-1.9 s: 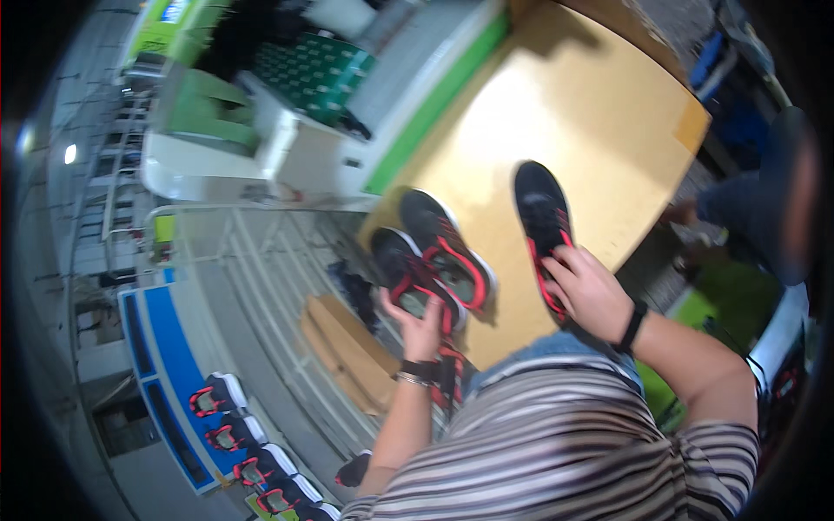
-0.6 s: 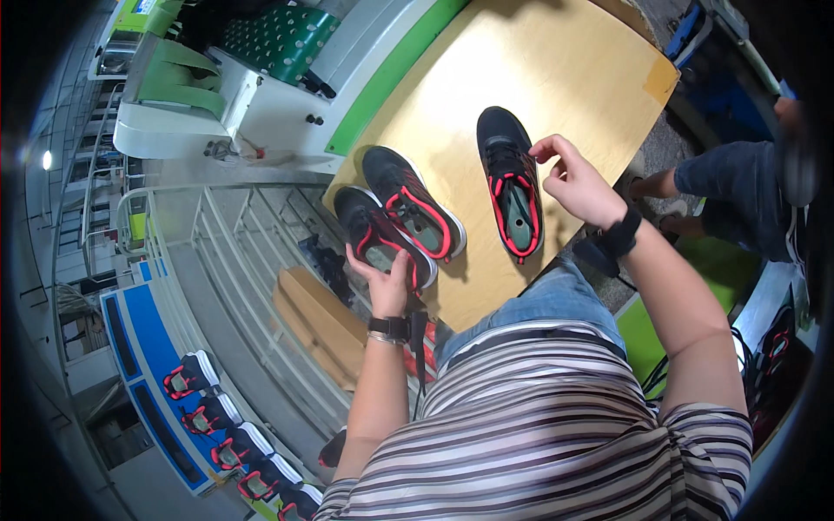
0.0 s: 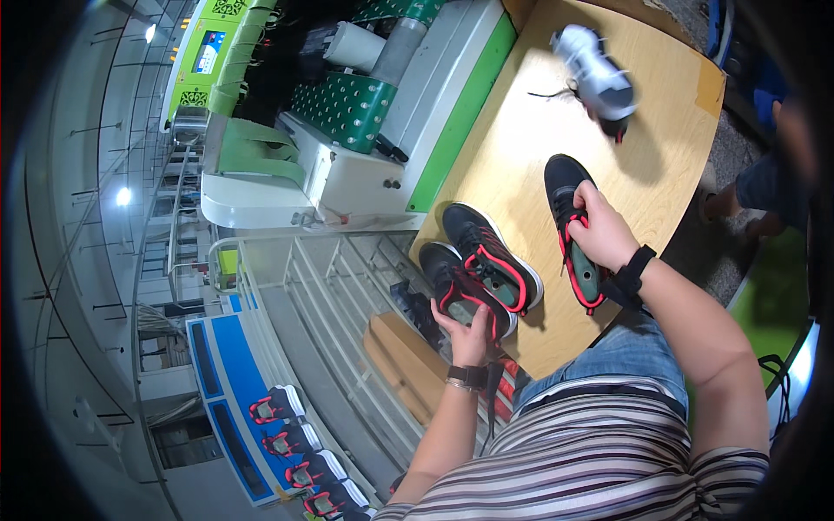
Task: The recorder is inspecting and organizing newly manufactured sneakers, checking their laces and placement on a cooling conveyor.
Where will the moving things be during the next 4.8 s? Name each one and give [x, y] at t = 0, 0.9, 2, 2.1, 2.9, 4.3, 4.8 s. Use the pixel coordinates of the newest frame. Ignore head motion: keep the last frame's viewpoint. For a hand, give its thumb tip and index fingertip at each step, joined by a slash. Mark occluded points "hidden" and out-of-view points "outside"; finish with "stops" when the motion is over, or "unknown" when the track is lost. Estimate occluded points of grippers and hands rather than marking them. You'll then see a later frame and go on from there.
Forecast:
black sneaker with red trim: [491, 257] [486, 253] [321, 98] [321, 97] [290, 91] stops
black sneaker with red trim: [575, 231] [573, 224] [369, 1] [369, 4] hidden hidden [333, 7]
black sneaker with red trim: [596, 78] [596, 78] [596, 78] [596, 78] [544, 153] [515, 225] [525, 210]
left hand: [483, 307]/[433, 300] [522, 271]/[456, 269] [335, 88]/[313, 79] [327, 84]/[304, 80] [444, 348]/[410, 334] [489, 315]/[445, 308] [483, 318]/[445, 311]
right hand: [576, 222]/[583, 205] [594, 282]/[609, 214] outside outside [566, 200]/[573, 122] [535, 212]/[534, 208] [534, 239]/[539, 222]

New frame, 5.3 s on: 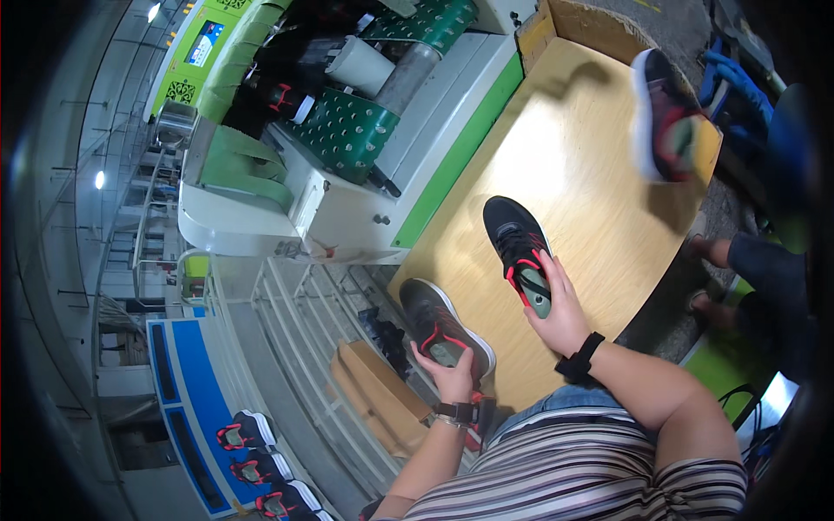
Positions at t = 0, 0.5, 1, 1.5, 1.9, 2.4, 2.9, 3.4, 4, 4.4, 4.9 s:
black sneaker with red trim: [444, 331] [321, 196] [289, 109] stops
black sneaker with red trim: [520, 254] [417, 63] [367, 6] [362, 9] [362, 9] [362, 9] [362, 9] [362, 9] [362, 9] [362, 9] hidden
black sneaker with red trim: [667, 117] [667, 117] [667, 117] [574, 113] [545, 203] [517, 287] [529, 286] [524, 287] [522, 287] [513, 305] [496, 328]
left hand: [467, 351]/[412, 343] [348, 248]/[311, 197] [333, 112]/[289, 128] [514, 386]/[469, 353] [517, 378]/[470, 347] [529, 331]/[524, 325] [525, 313]/[528, 301] [512, 286]/[495, 266] [505, 289]/[510, 268] [518, 314]/[496, 286] [503, 343]/[458, 319]
right hand: [532, 307]/[551, 253] [474, 75]/[469, 23] [396, 25]/outside [559, 132]/[607, 107] [566, 236]/[579, 177] [536, 343]/[544, 280] [534, 347]/[543, 287] [534, 347]/[543, 288] unknown

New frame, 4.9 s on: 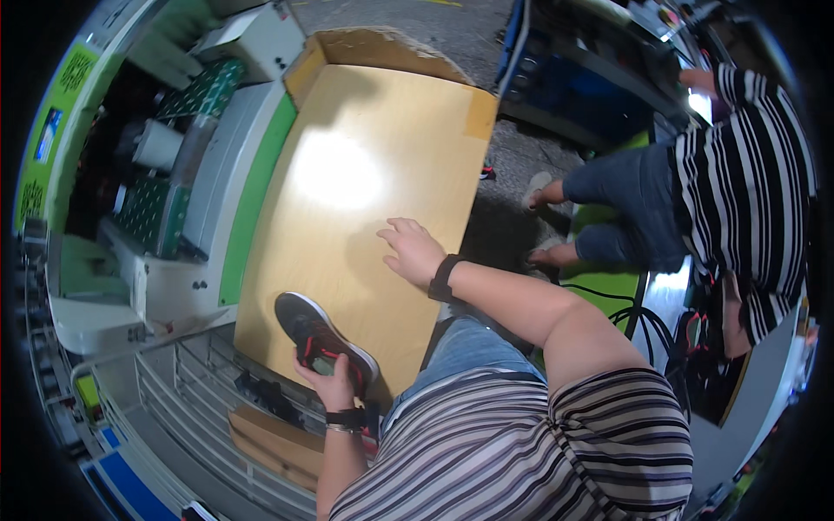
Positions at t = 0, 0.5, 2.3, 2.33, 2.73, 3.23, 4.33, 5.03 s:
black sneaker with red trim: [326, 344] [311, 328] [305, 295] [305, 295] [305, 295] [305, 295] [315, 328] [245, 453]
black sneaker with red trim: hidden hidden [634, 429] [634, 429] [634, 429] [627, 386] [318, 292] [279, 370]
left hand: [342, 355]/[296, 349] [322, 331]/[282, 326] [276, 299]/[296, 303] [276, 300]/[296, 304] [306, 317]/[321, 320] [293, 333]/[272, 330] [342, 343]/[294, 341] [246, 470]/[230, 453]
right hand: [391, 262]/[384, 237] [506, 305]/[520, 286] [514, 397]/[517, 396] [516, 400]/[518, 398] [575, 395]/[598, 393] [646, 388]/[665, 399] [346, 278]/[336, 259] [297, 343]/[269, 317]

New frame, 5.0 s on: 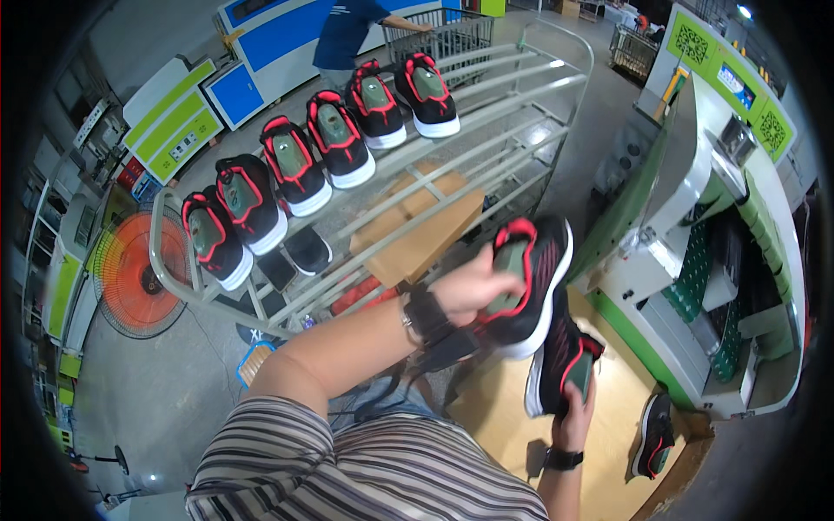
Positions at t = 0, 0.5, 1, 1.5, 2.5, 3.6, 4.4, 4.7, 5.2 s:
black sneaker with red trim: [524, 284] [459, 57] [462, 74] stops
black sneaker with red trim: [560, 358] [502, 59] [497, 68] stops
black sneaker with red trim: [653, 434] [653, 434] [653, 434] [653, 434] [653, 434] [560, 380] [563, 388] stops
black sneaker with red trim: hidden hidden hidden outside [634, 478] [590, 443] [579, 442] stops
left hand: [523, 288]/[519, 251] [500, 71]/[445, 58] [579, 286]/[605, 268] [573, 396]/[588, 384] [574, 414]/[582, 397] [544, 407]/[570, 368] [548, 403]/[555, 399] [555, 391]/[564, 391] [553, 402]/[558, 399]
right hand: [571, 387]/[590, 362] [507, 76]/[520, 61] [507, 345]/[507, 338] outside [628, 481]/[617, 501] [566, 445]/[592, 457] [556, 462]/[557, 463] [572, 457]/[572, 458] [560, 454]/[575, 455]

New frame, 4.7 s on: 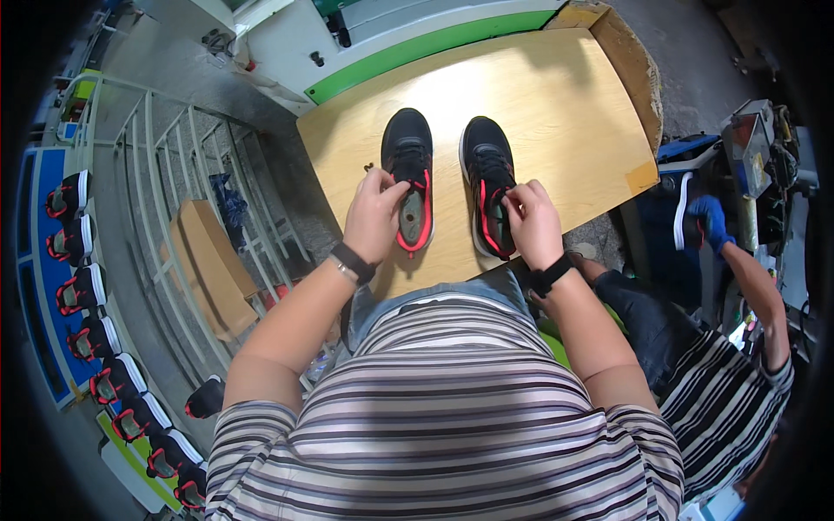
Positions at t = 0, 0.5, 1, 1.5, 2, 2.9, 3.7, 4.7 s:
black sneaker with red trim: [409, 178] [410, 179] [410, 179] [414, 177] [419, 173] [425, 168] [390, 202] hidden
black sneaker with red trim: [490, 185] [493, 187] [498, 192] [499, 189] [517, 180] [527, 177] [485, 192] [417, 156]
black sneaker with red trim: [688, 211] [688, 211] [688, 211] [688, 211] [688, 211] [688, 211] [688, 211] [590, 28]
black sneaker with red trim: hidden hidden hidden hidden hidden hidden [702, 109] [652, 124]
left hand: [400, 197]/[404, 185] [411, 207]/[408, 200] [406, 164]/[384, 141] [407, 203]/[408, 186] [398, 183]/[402, 176] [424, 211]/[391, 165] [391, 220]/[362, 184] [549, 40]/[547, 16]
right hand: [509, 199]/[512, 199] [495, 215]/[510, 193] [512, 198]/[517, 188] [502, 228]/[509, 202] [521, 226]/[524, 211] [495, 232]/[525, 198] [468, 230]/[497, 191] [629, 170]/[653, 132]

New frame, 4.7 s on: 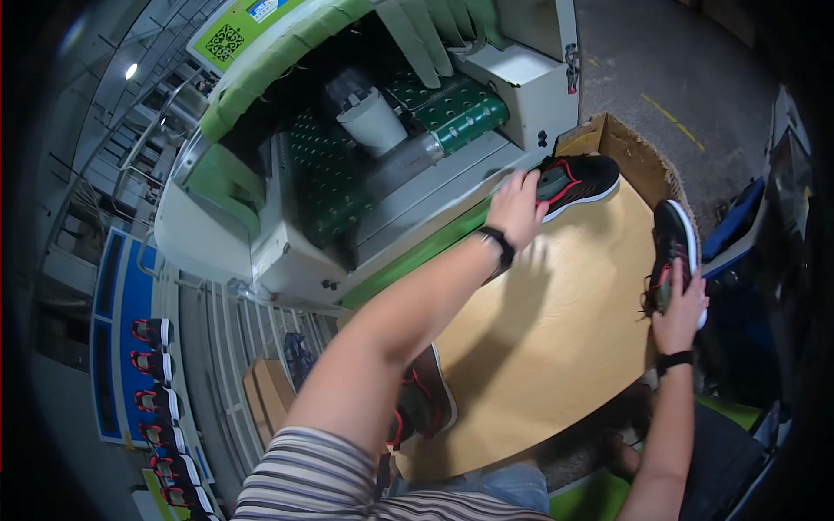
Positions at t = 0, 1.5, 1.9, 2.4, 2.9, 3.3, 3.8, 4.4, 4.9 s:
black sneaker with red trim: [571, 185] [498, 380] [499, 380] [500, 377] [502, 375] [461, 369] [462, 384] stops
black sneaker with red trim: [675, 258] [544, 404] [546, 402] [549, 395] [555, 384] [504, 363] [512, 366] stops
black sneaker with red trim: hidden hidden [535, 232] [535, 232] [535, 232] [535, 232] [554, 208] [580, 247] [567, 402]
left hand: [541, 210]/[534, 179] [483, 390]/[487, 382] [486, 400]/[493, 394] [499, 391]/[495, 371] [507, 390]/[518, 360] [485, 418]/[475, 384] [432, 413]/[419, 374] [429, 407]/[422, 371] [435, 394]/[424, 360]
right hand: [664, 314]/[682, 259] [561, 436]/[563, 429] [528, 444]/[530, 423] [564, 401]/[567, 399] [523, 424]/[565, 388] [499, 422]/[508, 378] [495, 248]/[491, 218] [571, 302]/[599, 256] [586, 448]/[600, 419]

